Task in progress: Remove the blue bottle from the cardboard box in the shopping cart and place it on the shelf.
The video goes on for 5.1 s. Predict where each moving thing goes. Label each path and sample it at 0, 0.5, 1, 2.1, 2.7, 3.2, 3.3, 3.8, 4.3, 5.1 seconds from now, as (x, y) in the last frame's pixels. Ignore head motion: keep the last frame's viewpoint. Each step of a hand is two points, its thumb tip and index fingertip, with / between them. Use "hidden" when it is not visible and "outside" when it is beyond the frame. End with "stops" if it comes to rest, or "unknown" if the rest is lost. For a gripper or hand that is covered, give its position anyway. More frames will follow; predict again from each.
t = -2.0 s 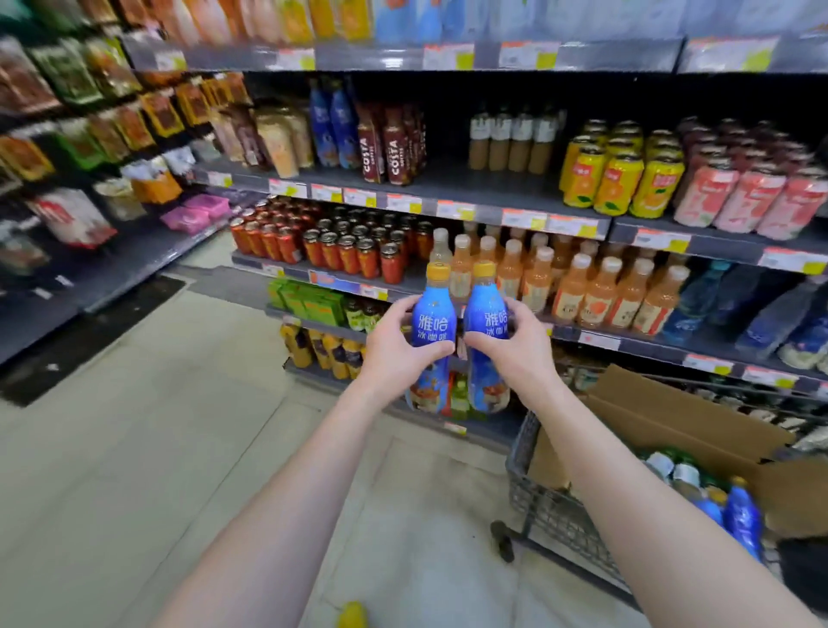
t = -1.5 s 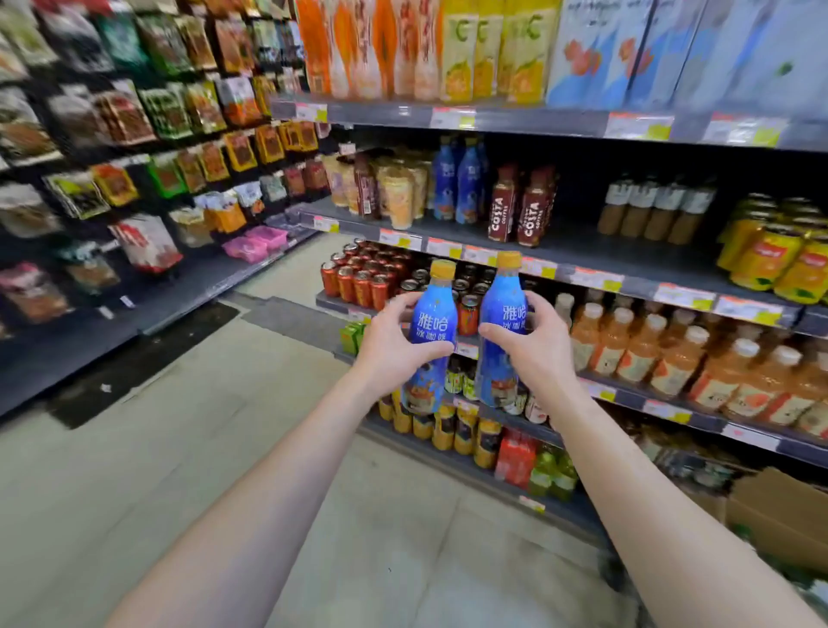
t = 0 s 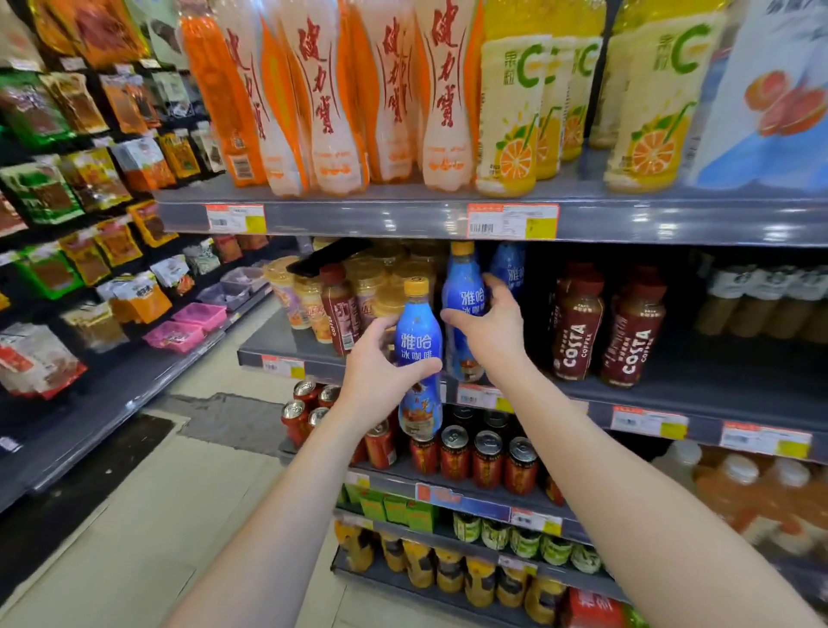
blue bottle with yellow cap: (418, 360) (402, 348) (427, 355) (501, 309) (499, 305) (500, 306) (500, 306) (500, 301) stops
blue bottle with yellow cap: (464, 311) (455, 305) (454, 290) (454, 290) (454, 290) (454, 298) (454, 298) (460, 296) stops
left hand: (438, 365)/(407, 320) (419, 359)/(392, 313) (445, 364)/(417, 319) (502, 320)/(478, 299) (475, 310)/(467, 310) (461, 332)/(435, 320) (461, 332)/(438, 320) (466, 326)/(444, 316) (465, 322)/(446, 310) (506, 440)/(504, 408)
right hand: (442, 312)/(477, 275) (440, 318)/(477, 279) (476, 331)/(497, 307) (490, 330)/(521, 295) (487, 322)/(520, 291) (488, 325)/(523, 292) (488, 325)/(522, 292) (488, 320)/(517, 287) (491, 317)/(519, 285) (556, 434)/(558, 408)

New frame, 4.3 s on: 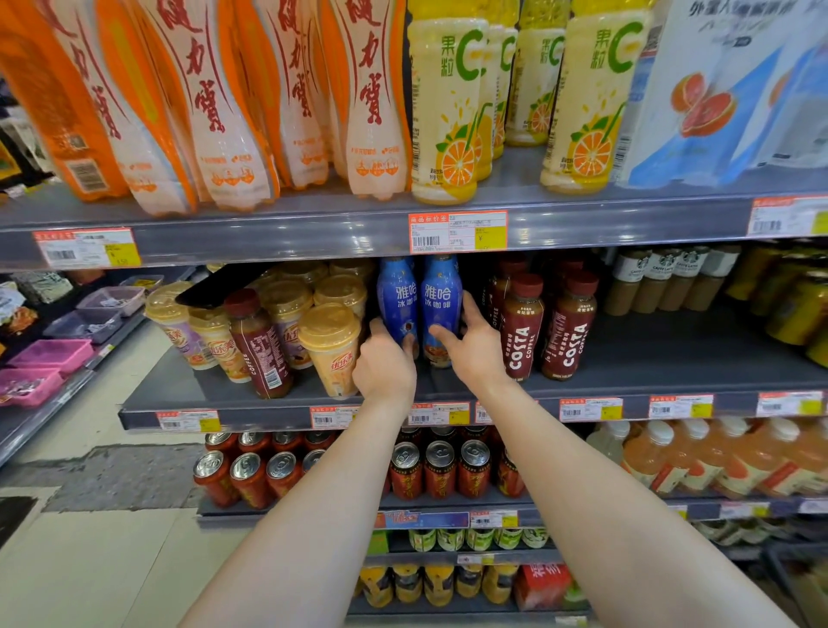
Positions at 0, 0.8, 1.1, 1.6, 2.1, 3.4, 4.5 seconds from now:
left hand: (407, 337)/(384, 326) (470, 459)/(461, 424) (653, 572)/(639, 539) outside outside outside outside
right hand: (434, 328)/(457, 290) (518, 443)/(515, 415) (734, 580)/(726, 541) outside outside outside outside

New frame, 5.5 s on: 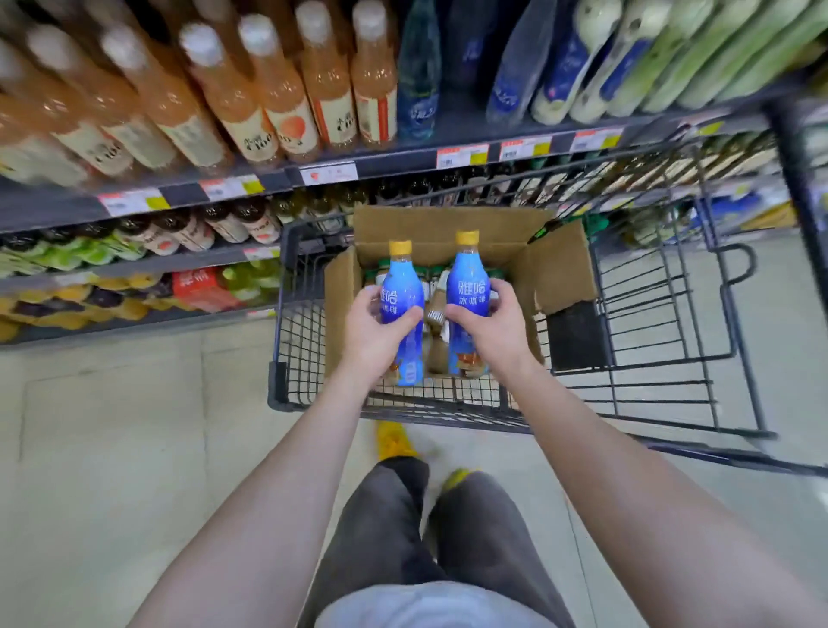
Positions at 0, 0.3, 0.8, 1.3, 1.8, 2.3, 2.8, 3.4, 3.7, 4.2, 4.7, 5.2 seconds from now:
blue bottle with yellow cap: (402, 315) (374, 351) (91, 559) outside hidden outside outside outside outside outside outside outside
blue bottle with yellow cap: (467, 304) (454, 346) (205, 542) hidden hidden hidden outside outside outside outside stops
left hand: (418, 317)/(394, 294) (395, 359)/(359, 322) (110, 591)/(16, 533) unknown
right hand: (444, 312)/(477, 289) (421, 347)/(462, 297) (150, 533)/(227, 393) outside unknown

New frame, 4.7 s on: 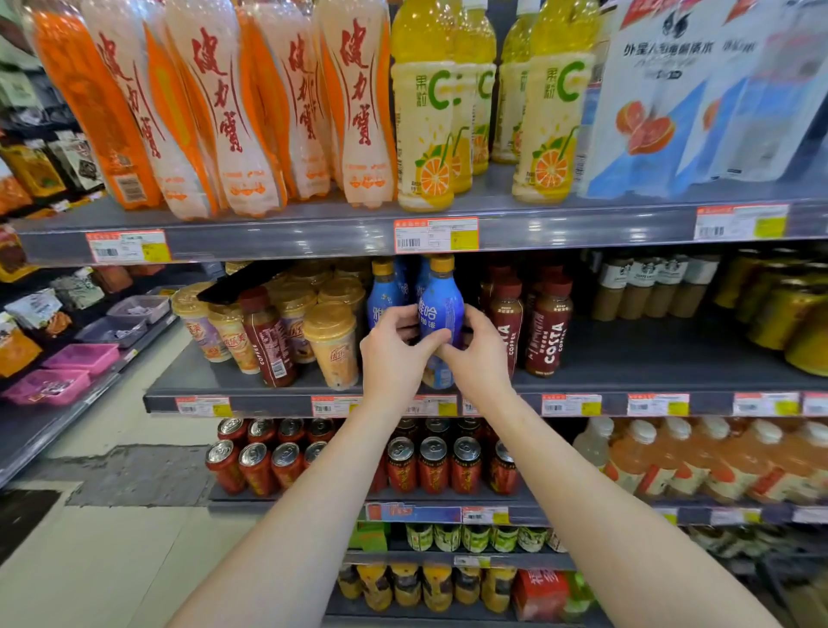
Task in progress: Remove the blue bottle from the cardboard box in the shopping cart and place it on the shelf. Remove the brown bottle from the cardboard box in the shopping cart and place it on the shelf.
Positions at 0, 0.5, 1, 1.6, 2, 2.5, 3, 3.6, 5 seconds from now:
blue bottle with yellow cap: (386, 311) (386, 311) (387, 315) (391, 327) stops
left hand: (446, 334)/(418, 309) (432, 324)/(409, 312) (421, 336)/(407, 323) (477, 450)/(468, 424) outside outside outside outside outside
right hand: (434, 341)/(447, 308) (425, 341)/(439, 306) (425, 343)/(450, 308) (518, 458)/(515, 427) outside outside outside outside outside

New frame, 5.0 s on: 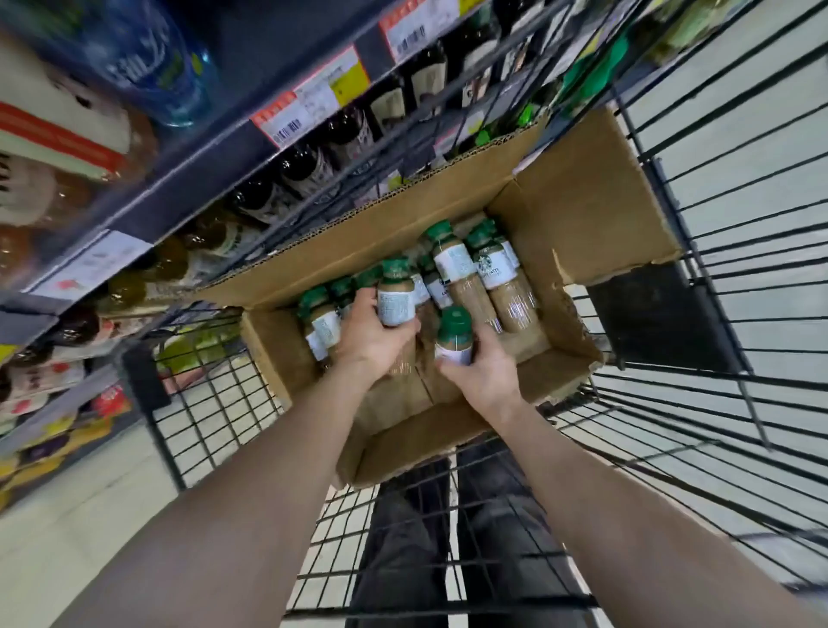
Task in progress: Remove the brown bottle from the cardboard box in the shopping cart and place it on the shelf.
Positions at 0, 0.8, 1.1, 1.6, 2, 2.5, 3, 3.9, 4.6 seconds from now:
brown bottle with green cap: (397, 315) (218, 534) outside hidden hidden hidden hidden hidden hidden
brown bottle with green cap: (453, 352) (408, 521) hidden hidden hidden hidden hidden hidden hidden
left hand: (417, 322)/(386, 298) (281, 565)/(162, 453) unknown
right hand: (439, 360)/(458, 334) (331, 618)/(437, 426) unknown

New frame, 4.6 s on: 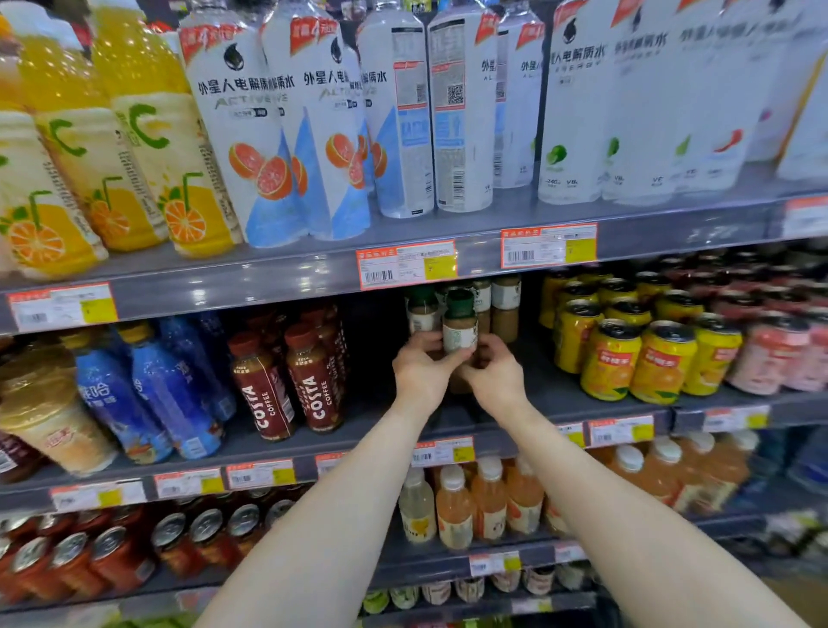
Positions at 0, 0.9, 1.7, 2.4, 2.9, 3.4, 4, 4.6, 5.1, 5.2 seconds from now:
left hand: (471, 350)/(451, 338) (441, 345)/(441, 340) (488, 452)/(476, 431) outside outside outside outside outside outside outside
right hand: (454, 365)/(469, 341) (447, 343)/(456, 322) (535, 440)/(529, 403) outside outside outside outside outside outside outside

